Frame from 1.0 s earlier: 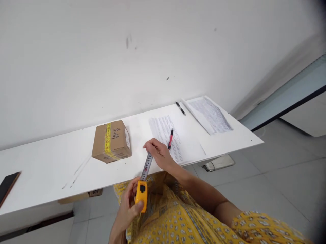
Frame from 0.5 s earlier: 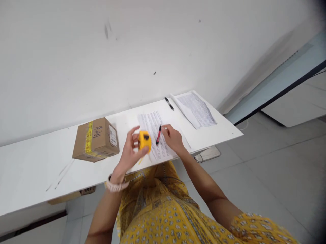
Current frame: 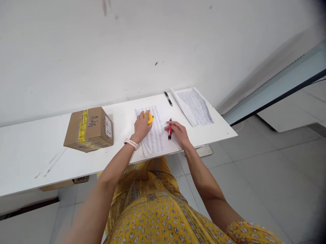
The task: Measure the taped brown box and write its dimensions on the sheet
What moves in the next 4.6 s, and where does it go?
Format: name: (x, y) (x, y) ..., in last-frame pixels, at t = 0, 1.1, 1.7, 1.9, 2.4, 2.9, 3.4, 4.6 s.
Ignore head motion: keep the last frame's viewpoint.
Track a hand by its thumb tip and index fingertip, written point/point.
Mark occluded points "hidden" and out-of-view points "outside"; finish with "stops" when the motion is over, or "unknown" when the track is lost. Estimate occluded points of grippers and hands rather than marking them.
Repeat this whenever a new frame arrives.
red and black pen: (170, 129) (184, 132) (180, 132) (179, 130) (177, 126) stops
left hand: (150, 123)/(149, 112) (152, 163)/(155, 152) (152, 163)/(155, 153) (159, 161)/(157, 151) (168, 150)/(168, 137) stops
right hand: (170, 126)/(166, 124) (178, 127)/(175, 123) (167, 132)/(170, 136) (166, 130)/(168, 132) stops

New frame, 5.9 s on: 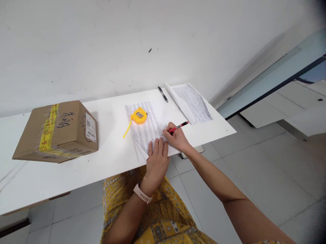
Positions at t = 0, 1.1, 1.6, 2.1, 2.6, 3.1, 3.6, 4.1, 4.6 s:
yellow tape measure: (139, 116) (139, 116) (139, 116) (139, 116) (139, 116) (139, 116) (141, 117) (139, 122) (106, 179)
red and black pen: (176, 127) (176, 127) (179, 128) (162, 130) stops
left hand: (167, 155)/(166, 141) (167, 155)/(166, 141) (166, 155)/(165, 142) (164, 161)/(166, 145) (163, 167)/(160, 151) (114, 125)/(146, 119) (144, 116)/(143, 113) (146, 128)/(136, 110) (97, 223)/(62, 173)
right hand: (163, 130)/(169, 134) (164, 130)/(169, 134) (170, 124)/(170, 125) (177, 122)/(169, 115) (196, 107)/(182, 109) (210, 105)/(183, 108) (209, 107)/(182, 110) (201, 110)/(179, 113) (86, 177)/(96, 175)

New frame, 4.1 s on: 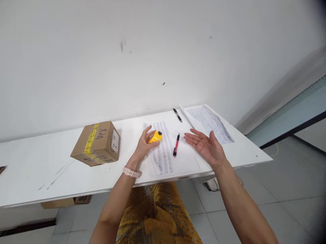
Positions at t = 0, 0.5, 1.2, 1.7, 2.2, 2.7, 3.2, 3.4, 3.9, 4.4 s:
yellow tape measure: (156, 138) (123, 179) (83, 221) (87, 224) (8, 212) (48, 154) (71, 145) (71, 145) (70, 148) (61, 151)
left hand: (159, 142)/(152, 127) (115, 198)/(101, 163) outside/(67, 210) outside/(73, 209) outside/(10, 195) (41, 157)/(45, 153) (58, 151)/(65, 143) (58, 153)/(65, 144) (55, 156)/(61, 147) (49, 157)/(56, 149)
right hand: (211, 130)/(190, 131) (113, 167)/(118, 170) (94, 130)/(95, 131) (95, 130)/(97, 132) (92, 137)/(102, 140) (92, 158)/(98, 160) (98, 158)/(95, 159) (99, 157)/(97, 160) (98, 162)/(99, 163) (99, 166)/(98, 163)

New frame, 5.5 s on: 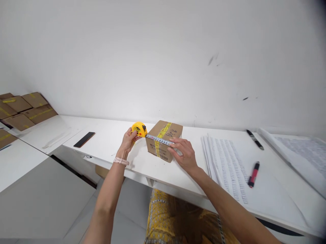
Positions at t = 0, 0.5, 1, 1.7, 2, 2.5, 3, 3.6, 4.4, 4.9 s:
yellow tape measure: (140, 129) (159, 222) (160, 180) (162, 144) (166, 141) (162, 139) (167, 155) (163, 153) (160, 152) (156, 161)
brown box with yellow tape: (164, 140) (164, 140) (164, 140) (166, 131) (166, 131) (167, 131) (166, 127) (166, 128) (166, 126) (165, 131)
left hand: (137, 132)/(138, 128) (146, 216)/(159, 207) unknown
right hand: (170, 148)/(170, 148) (173, 198)/(177, 203) (177, 186)/(170, 174) (172, 125)/(168, 119) (173, 125)/(167, 118) (173, 124)/(165, 118) (175, 118)/(167, 114) (171, 114)/(167, 114) (172, 114)/(170, 114) (168, 114)/(168, 120)

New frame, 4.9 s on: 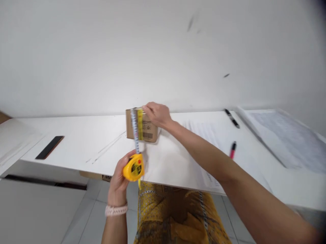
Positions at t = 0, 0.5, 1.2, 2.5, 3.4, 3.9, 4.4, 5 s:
yellow tape measure: (134, 167) (167, 217) (213, 143) (203, 136) stops
red and black pen: (232, 152) (232, 152) (232, 152) (265, 158) (265, 156) (266, 155) (267, 154) (269, 153)
right hand: (142, 108)/(143, 114) (180, 139)/(170, 139) (243, 140)/(239, 138) (234, 151)/(238, 154) (234, 153)/(243, 161) stops

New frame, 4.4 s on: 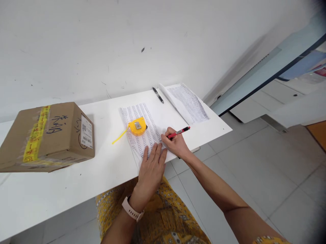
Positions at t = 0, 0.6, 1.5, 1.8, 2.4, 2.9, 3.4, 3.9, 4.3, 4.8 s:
yellow tape measure: (138, 126) (138, 126) (138, 126) (138, 126) (138, 126) (138, 126) (138, 126) (138, 128) (150, 154) outside
red and black pen: (177, 133) (178, 133) (178, 133) (178, 133) (178, 133) (179, 134) (184, 140) (157, 206) stops
right hand: (162, 135)/(169, 140) (162, 135)/(169, 140) (163, 135)/(169, 139) (163, 135)/(169, 139) (163, 134)/(169, 139) (163, 134)/(170, 139) (166, 131)/(167, 133) (168, 130)/(158, 126) (164, 139)/(155, 134) (67, 147)/(84, 148)

